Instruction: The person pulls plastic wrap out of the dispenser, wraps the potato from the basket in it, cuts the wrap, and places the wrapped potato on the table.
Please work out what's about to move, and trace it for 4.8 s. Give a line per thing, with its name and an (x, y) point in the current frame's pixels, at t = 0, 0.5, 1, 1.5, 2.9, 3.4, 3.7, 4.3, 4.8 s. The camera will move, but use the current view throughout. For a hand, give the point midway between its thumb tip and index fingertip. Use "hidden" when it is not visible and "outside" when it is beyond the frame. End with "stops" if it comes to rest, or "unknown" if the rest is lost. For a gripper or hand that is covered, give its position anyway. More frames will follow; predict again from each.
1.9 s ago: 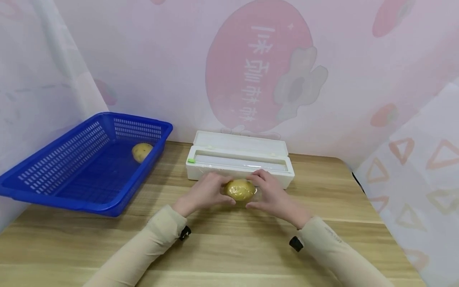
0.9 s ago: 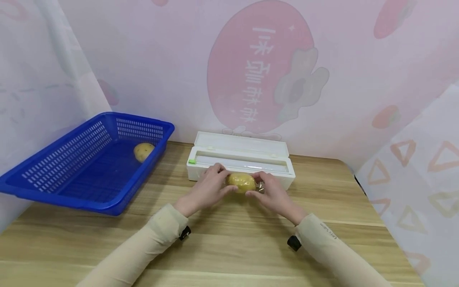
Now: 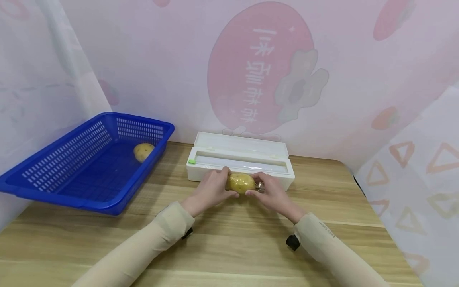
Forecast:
yellow potato: (242, 183) (242, 183) (242, 182) (242, 182) (239, 188) (240, 190) stops
sheet of clear plastic wrap: (243, 180) (243, 180) (244, 179) (246, 180) (245, 185) (246, 185) (245, 186) (235, 189) (235, 189)
left hand: (227, 185) (227, 186) (227, 188) (230, 186) (223, 193) (224, 191) (219, 184) (192, 158) (192, 161)
right hand: (239, 185) (239, 185) (241, 183) (241, 184) (240, 192) (239, 193) (240, 190) (225, 166) (207, 158)

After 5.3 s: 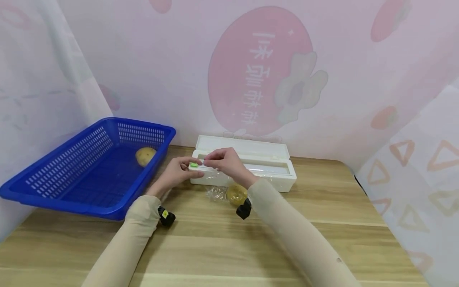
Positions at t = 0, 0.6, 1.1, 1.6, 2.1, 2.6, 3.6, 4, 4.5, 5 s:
green slide cutter: (194, 165) (193, 165) (192, 165) (192, 165) (194, 165) (209, 168) (270, 172) (270, 173) (291, 175) (292, 174)
right hand: (196, 161) (188, 164) (186, 165) (186, 166) (190, 167) (202, 168) (261, 175) (264, 175) (283, 177) (283, 176)

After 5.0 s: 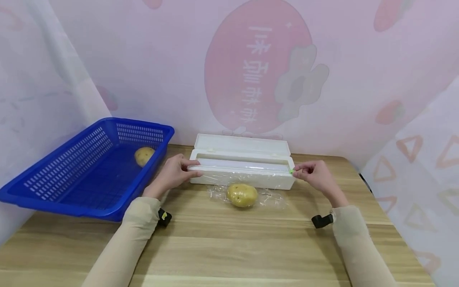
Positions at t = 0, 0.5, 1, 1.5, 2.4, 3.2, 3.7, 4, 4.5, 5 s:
left hand: (193, 169) (192, 168) (194, 168) (196, 170) (194, 178) (193, 182) (195, 190) (194, 191) (195, 194) (197, 195)
right hand: (284, 173) (277, 174) (276, 177) (275, 183) (275, 190) (278, 194) (273, 203) stops

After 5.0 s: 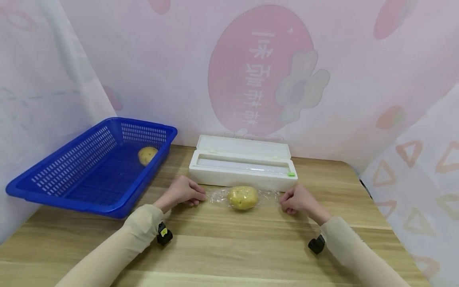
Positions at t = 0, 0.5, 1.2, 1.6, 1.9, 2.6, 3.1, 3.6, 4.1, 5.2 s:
sheet of clear plastic wrap: (244, 197) (244, 197) (248, 198) (249, 199) (257, 212) (242, 223) stops
left hand: (197, 195) (192, 184) (230, 189) (228, 190) (231, 191) (232, 196) (231, 197) (232, 197) (232, 197) (227, 218)
right hand: (273, 205) (275, 201) (244, 183) (238, 187) (235, 191) (234, 195) (233, 195) (234, 195) (234, 194) (242, 203)

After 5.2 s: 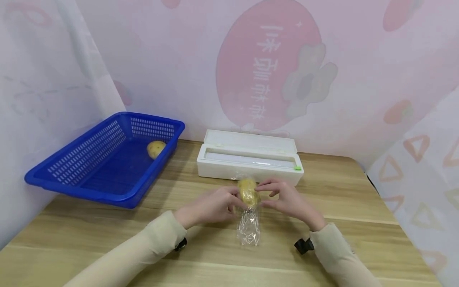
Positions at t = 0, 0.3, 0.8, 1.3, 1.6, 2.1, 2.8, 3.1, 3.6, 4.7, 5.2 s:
sheet of clear plastic wrap: (249, 217) (249, 217) (248, 216) (251, 204) (252, 201) (249, 197) (246, 193) stops
left hand: (233, 211) (235, 216) (237, 213) (239, 197) (237, 195) (239, 198) (237, 188) (235, 189) (234, 190) (232, 187) (237, 193)
right hand: (249, 196) (249, 197) (250, 197) (246, 202) (242, 197) (241, 192) stops

